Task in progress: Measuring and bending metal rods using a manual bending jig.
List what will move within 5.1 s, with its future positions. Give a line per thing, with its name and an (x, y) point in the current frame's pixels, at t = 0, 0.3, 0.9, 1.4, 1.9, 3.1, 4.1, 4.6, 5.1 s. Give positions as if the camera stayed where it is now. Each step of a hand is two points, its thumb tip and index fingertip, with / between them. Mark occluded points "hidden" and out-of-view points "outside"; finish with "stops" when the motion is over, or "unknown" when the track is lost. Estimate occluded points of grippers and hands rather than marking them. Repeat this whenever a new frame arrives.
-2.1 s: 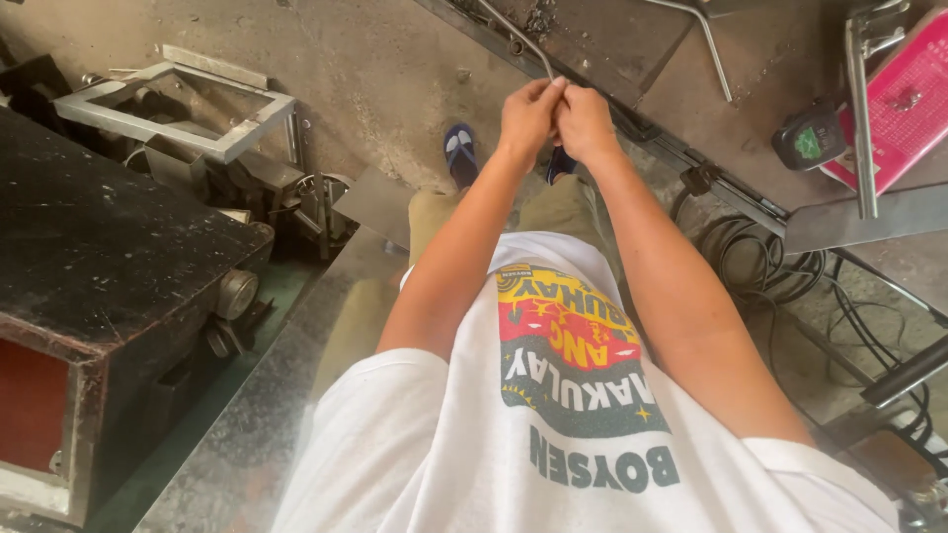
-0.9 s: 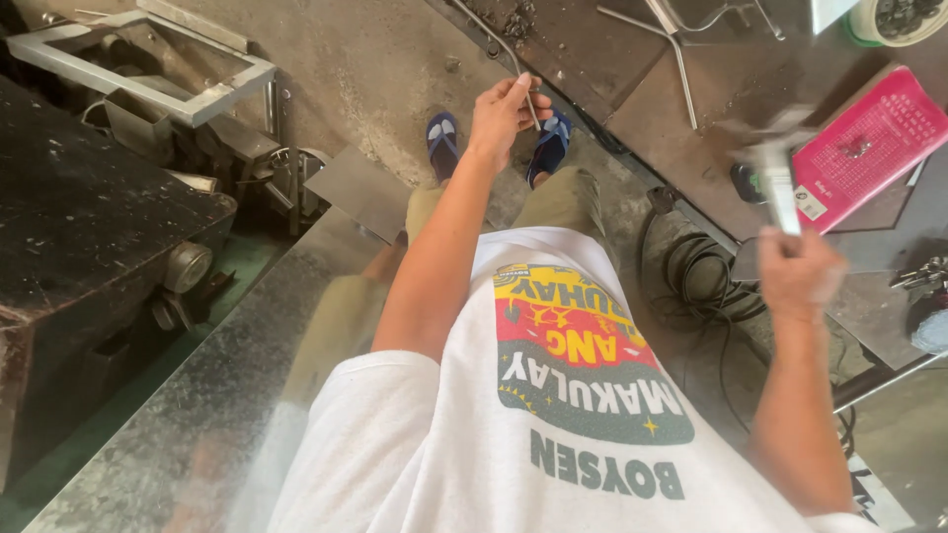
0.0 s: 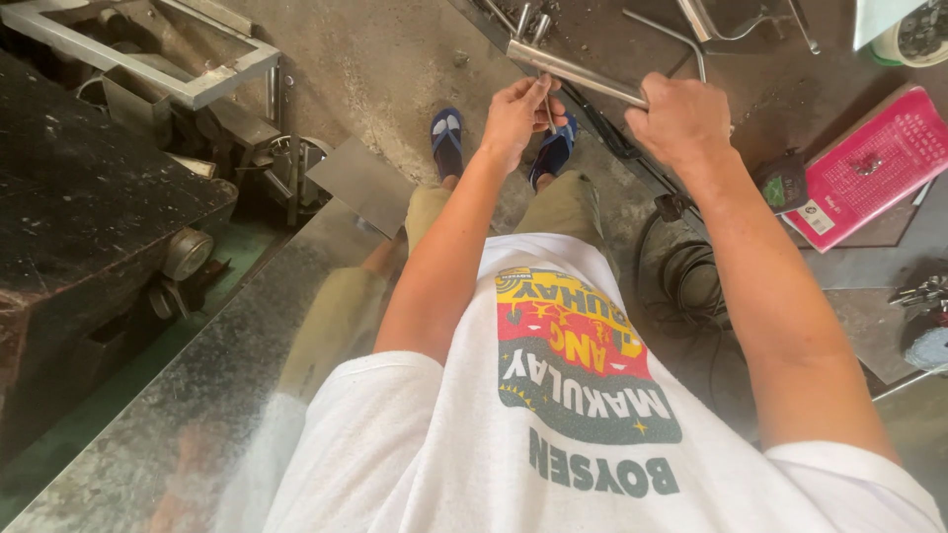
bent thin metal rod: (530, 47) (527, 49) (536, 43) (612, 37) (637, 32) (656, 72) (686, 59) (704, 48) (705, 50)
steel bending lever with two pins: (578, 74) (571, 87) (597, 100) (673, 80) (701, 93) (886, 193) stops
left hand: (545, 77)/(558, 88) (538, 77)/(552, 90) (552, 85)/(563, 90) (623, 45)/(625, 61) (645, 42)/(646, 56) (681, 103)/(685, 105) (605, 28)/(615, 23) (638, 6)/outside (635, 11)/outside
right hand: (636, 109)/(656, 105) (608, 130)/(631, 124) (617, 139)/(660, 162) (679, 138)/(716, 176) (690, 140)/(719, 182) (783, 202)/(805, 196) (697, 121)/(705, 123) (706, 118)/(716, 119) (711, 116)/(720, 117)

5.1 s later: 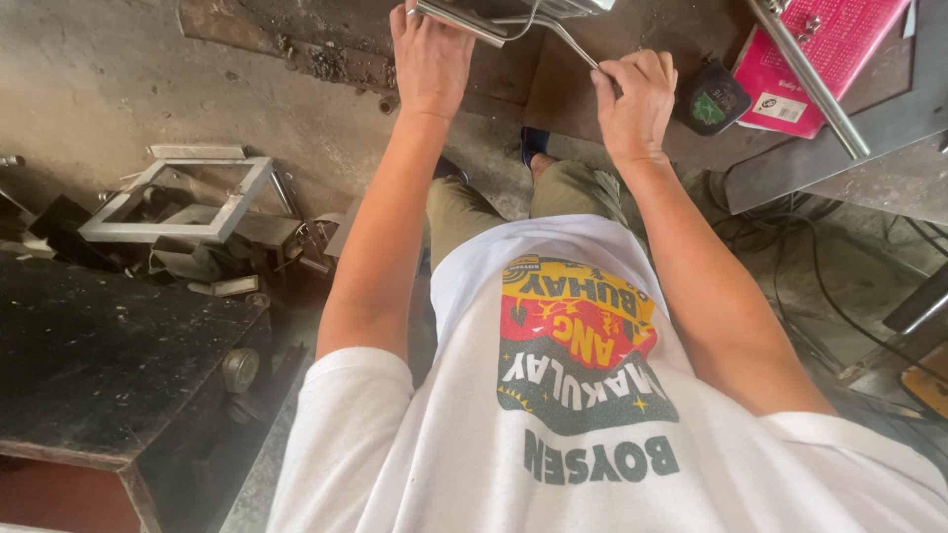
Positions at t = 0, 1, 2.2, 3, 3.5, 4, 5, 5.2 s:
bent thin metal rod: (551, 22) (416, 87) (418, 99) (413, 108) (398, 95) (362, 69) (430, 18) (459, 49)
steel bending lever with two pins: (806, 71) (806, 71) (724, 103) (447, 125) (427, 151) (412, 133) (500, 97) (529, 113)
left hand: (469, 25)/(459, 15) (454, 118)/(468, 123) (450, 136)/(467, 140) (440, 141)/(458, 148) (434, 135)/(453, 143) (415, 114)/(423, 118) (482, 65)/(486, 79) (498, 95)/(515, 102)
right hand: (596, 75)/(602, 73) (657, 82)/(660, 75) (760, 134)/(783, 137) (520, 131)/(557, 123) (499, 168)/(531, 167) (478, 152)/(535, 161) (538, 130)/(591, 153) (551, 145)/(597, 163)

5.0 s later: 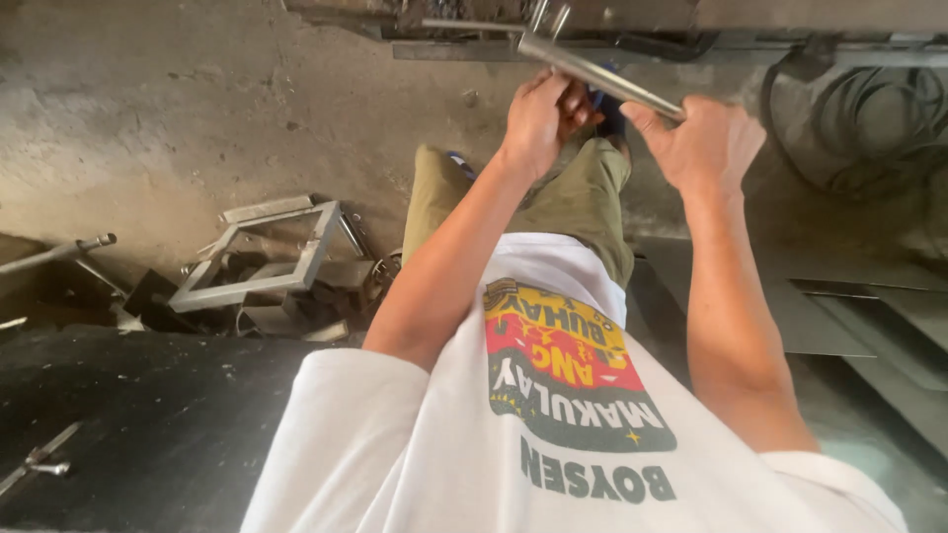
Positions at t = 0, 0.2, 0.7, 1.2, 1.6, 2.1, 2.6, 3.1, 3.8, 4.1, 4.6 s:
bent thin metal rod: (511, 28) (537, 55) (619, 39) (619, 16) outside outside outside outside outside stops
steel bending lever with two pins: (607, 80) (629, 97) outside outside stops
left hand: (564, 64)/(569, 77) (578, 93)/(596, 97) (664, 64)/(676, 67) (664, 34)/(675, 34) (561, 25)/(544, 8) (545, 7)/outside (534, 45)/outside (522, 41)/(503, 5) (501, 27)/(491, 20) stops
right hand: (629, 118)/(687, 134) (639, 133)/(691, 145) (907, 52)/outside (677, 68)/(681, 50) (673, 26)/(674, 21) (672, 28)/(673, 20) (673, 59)/(713, 3) (669, 70)/(696, 32) (667, 55)/(676, 33) (662, 54)/(670, 33) (661, 53)/(669, 45)

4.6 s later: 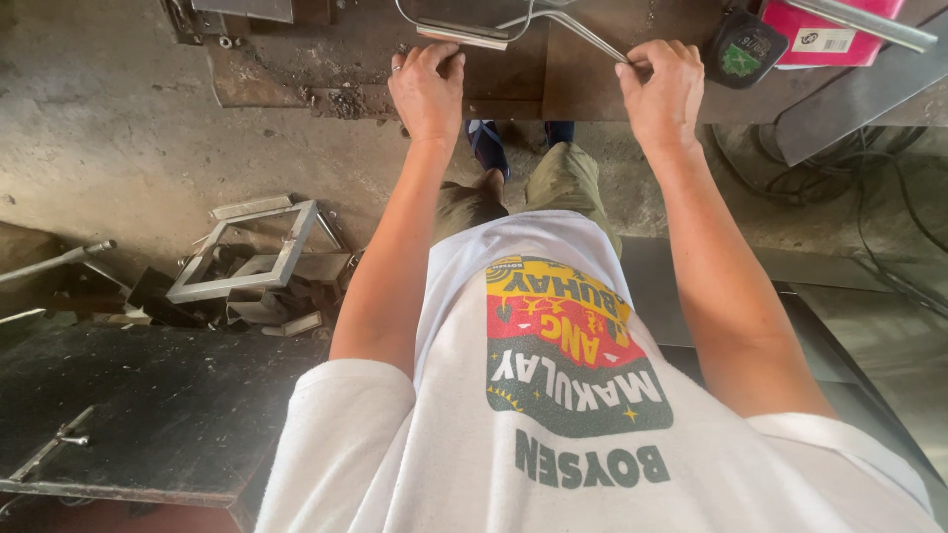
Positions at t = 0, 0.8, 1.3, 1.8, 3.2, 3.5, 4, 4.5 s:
bent thin metal rod: (555, 13) (552, 18) (570, 33) (565, 108) (543, 11) stops
left hand: (457, 57)/(453, 49) (462, 51)/(457, 45) (473, 65)/(463, 61) (569, 115)/(567, 111) (467, 40)/(453, 32) stops
right hand: (625, 70)/(632, 63) (620, 73)/(625, 59) (648, 69)/(653, 60) (579, 149)/(607, 66) (598, 54)/(606, 30) (615, 67)/(622, 39) (617, 64)/(623, 52) (617, 61)/(622, 48)

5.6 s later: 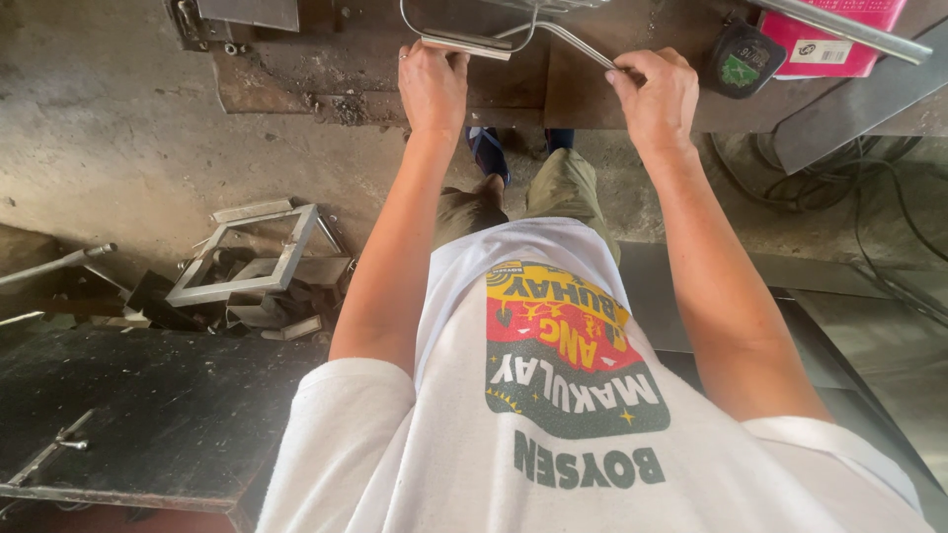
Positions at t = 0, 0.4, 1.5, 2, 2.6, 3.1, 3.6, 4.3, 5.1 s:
bent thin metal rod: (547, 25) (549, 27) (576, 14) (583, 7) (554, 82) (510, 121) (499, 113) (494, 100) (491, 116)
left hand: (462, 55)/(457, 51) (462, 53)/(457, 54) (509, 37)/(508, 30) (516, 32)/(517, 25) (508, 97)/(504, 84) (464, 123)/(484, 125) (453, 112)/(465, 110) (447, 110)/(457, 115) (482, 140)/(489, 131)
right hand: (611, 75)/(620, 62) (616, 80)/(621, 65) (638, 56)/(647, 46) (641, 46)/(649, 40) (582, 84)/(582, 94) (516, 119)/(533, 147) (510, 113)/(525, 139) (515, 104)/(519, 123) (498, 127)/(497, 138)

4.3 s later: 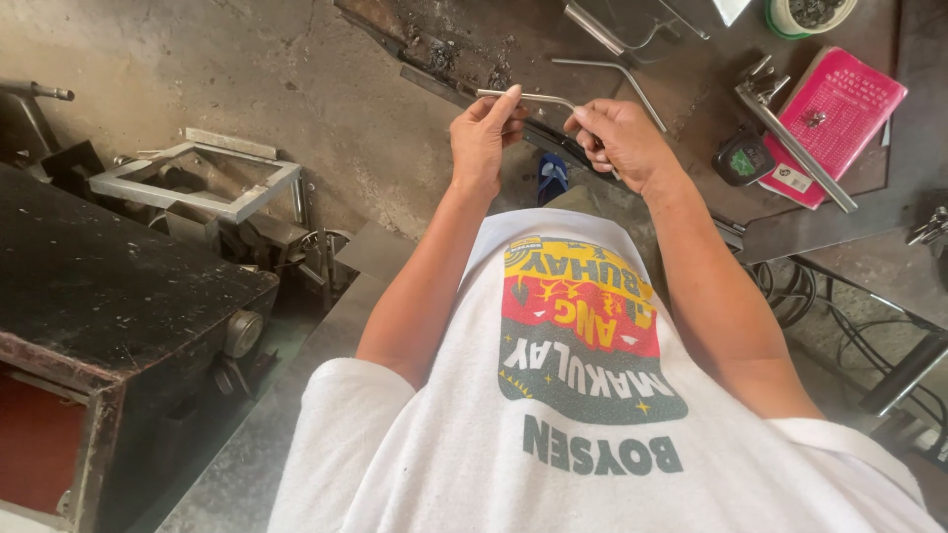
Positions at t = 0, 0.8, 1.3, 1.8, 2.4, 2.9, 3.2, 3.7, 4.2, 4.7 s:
bent thin metal rod: (560, 101) (526, 123) (524, 124) (507, 129) (460, 111) (456, 102) (464, 104) (465, 104) (471, 97) (463, 81)
steel bending lever with two pins: (794, 145) (794, 145) (794, 145) (794, 145) (756, 129) (702, 151) (569, 140) (520, 106) (523, 126) (516, 117)
left hand: (514, 91)/(516, 102) (509, 141)/(515, 138) (506, 148)/(509, 150) (512, 139)/(521, 141) (465, 123)/(476, 121) (465, 120)/(469, 124) (471, 121)/(475, 122) (461, 126)/(468, 117) (473, 126)/(480, 116) (468, 109)/(473, 107)
right hand: (580, 111)/(572, 130) (531, 135)/(524, 145) (530, 141)/(519, 139) (563, 153)/(564, 146) (792, 184)/(809, 166) (735, 194)/(746, 196) (609, 166)/(625, 165) (578, 127)/(584, 127) (561, 150)/(570, 135) (553, 143)/(564, 126)

